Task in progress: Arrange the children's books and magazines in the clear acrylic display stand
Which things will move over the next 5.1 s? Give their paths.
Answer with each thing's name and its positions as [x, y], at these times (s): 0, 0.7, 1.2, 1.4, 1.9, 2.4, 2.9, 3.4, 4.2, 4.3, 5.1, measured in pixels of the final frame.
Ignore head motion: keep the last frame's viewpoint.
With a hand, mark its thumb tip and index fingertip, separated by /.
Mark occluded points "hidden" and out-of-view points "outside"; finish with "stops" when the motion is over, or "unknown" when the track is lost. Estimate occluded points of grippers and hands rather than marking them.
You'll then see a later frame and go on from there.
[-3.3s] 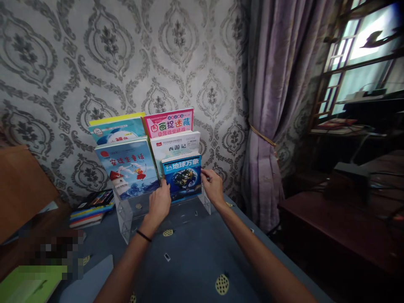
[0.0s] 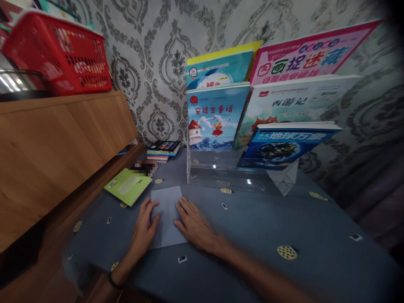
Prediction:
gray notebook: [167, 216] [169, 211] [192, 217] [193, 220] [191, 240] [197, 213] [211, 216] [219, 199] [246, 196] [255, 197] [339, 144]
left hand: [156, 213]/[158, 205] [161, 204]/[154, 188] [209, 230]/[208, 203] [201, 223]/[201, 200] [191, 196]/[180, 199] [175, 183]/[169, 196] [191, 191]/[185, 200] [190, 184]/[193, 183] [212, 185]/[202, 196] [218, 183]/[208, 193] [255, 142]/[249, 151]
right hand: [175, 221]/[174, 204] [175, 219]/[175, 201] [205, 198]/[192, 207] [201, 207]/[193, 205] [207, 231]/[198, 226] [214, 224]/[203, 213] unknown

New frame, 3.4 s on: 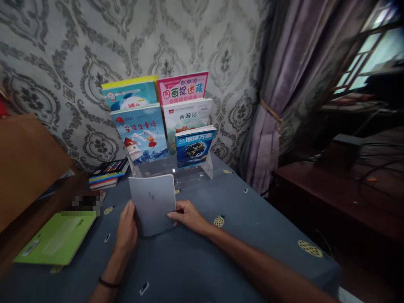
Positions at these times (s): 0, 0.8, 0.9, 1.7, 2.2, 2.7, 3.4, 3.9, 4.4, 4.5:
gray notebook: [154, 205] [168, 194] [173, 192] [192, 146] [194, 139] [197, 131] [194, 142] [194, 147] stops
left hand: [135, 200]/[141, 197] [154, 193]/[151, 206] [159, 189]/[155, 201] [177, 147]/[176, 155] [179, 143]/[178, 150] [180, 135]/[178, 145] [180, 147]/[180, 153] [179, 151]/[180, 154] [178, 150]/[177, 151] [178, 150]/[176, 151]
right hand: [166, 216]/[167, 217] [181, 195]/[180, 190] [185, 192]/[184, 188] [205, 148]/[203, 145] [205, 142]/[204, 140] [208, 136]/[207, 135] [207, 145]/[206, 141] [207, 149]/[207, 144] stops

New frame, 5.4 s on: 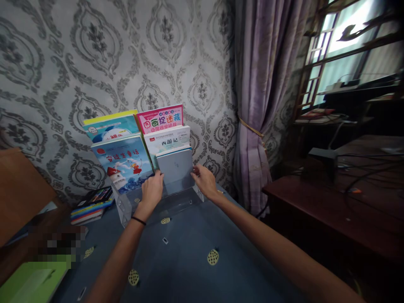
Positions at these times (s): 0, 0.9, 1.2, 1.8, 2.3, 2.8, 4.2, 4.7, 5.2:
green book with a girl on the cover: [35, 282] [35, 282] [35, 282] [35, 282] [35, 282] [35, 282] outside outside outside
left hand: [162, 175]/[161, 176] [163, 177]/[161, 176] [163, 177]/[161, 176] [164, 179]/[161, 179] [160, 185]/[159, 185] [120, 239]/[123, 231] unknown
right hand: [193, 173]/[192, 171] [194, 172]/[190, 164] [194, 172]/[190, 164] [193, 174]/[192, 168] [194, 180]/[194, 174] [158, 241]/[155, 243] [116, 302]/[109, 299] outside [110, 294]/[112, 268]

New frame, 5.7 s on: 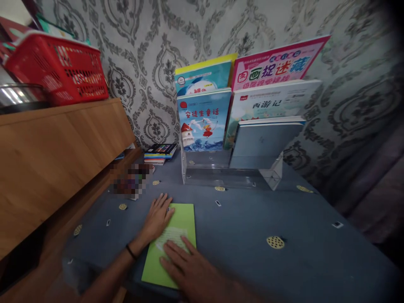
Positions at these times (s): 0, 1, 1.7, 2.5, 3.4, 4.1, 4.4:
green book with a girl on the cover: [172, 242] [174, 244] [189, 217] [197, 198] [198, 195] [204, 200] [211, 201]
left hand: [172, 209]/[172, 199] [173, 198]/[175, 200] [174, 194]/[189, 209] [187, 194]/[189, 191] [185, 190]/[190, 197] [186, 191]/[186, 188] [197, 194]/[195, 190]
right hand: [170, 292]/[159, 258] outside/[157, 259] [200, 219]/[199, 221] [194, 172]/[204, 148] [207, 213]/[205, 201] [221, 205]/[214, 200] [228, 199]/[222, 197]

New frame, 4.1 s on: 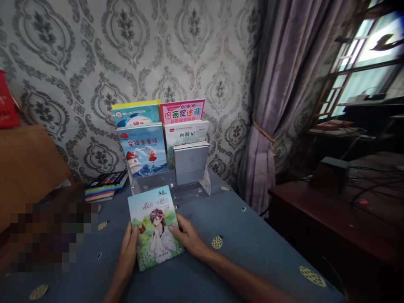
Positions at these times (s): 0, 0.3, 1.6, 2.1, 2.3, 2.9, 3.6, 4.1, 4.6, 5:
green book with a girl on the cover: [156, 226] [161, 226] [170, 259] [172, 262] [171, 263] [172, 263] [170, 260] stops
left hand: [137, 224]/[137, 220] [146, 224]/[147, 219] [156, 247]/[151, 227] [153, 255]/[155, 233] [156, 253]/[153, 232] [154, 250]/[152, 233] [185, 255]/[192, 243] [184, 285]/[197, 280] [157, 235]/[166, 224] [154, 231]/[160, 223]
right hand: [169, 226]/[164, 223] [174, 218]/[171, 217] [182, 241]/[194, 252] [141, 252]/[140, 232] [149, 243]/[148, 225] [178, 225]/[171, 216] [186, 220]/[177, 215] [182, 226]/[175, 220] [157, 265]/[154, 243] outside/[127, 290]

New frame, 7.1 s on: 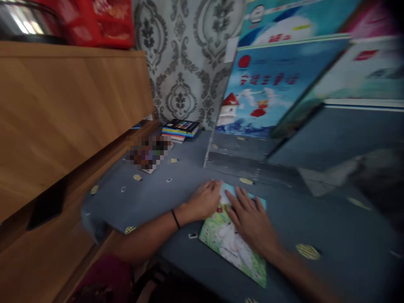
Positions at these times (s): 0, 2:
green book with a girl on the cover: [235, 231] [248, 226]
right hand: [227, 207]/[224, 193] [283, 202]/[251, 196]

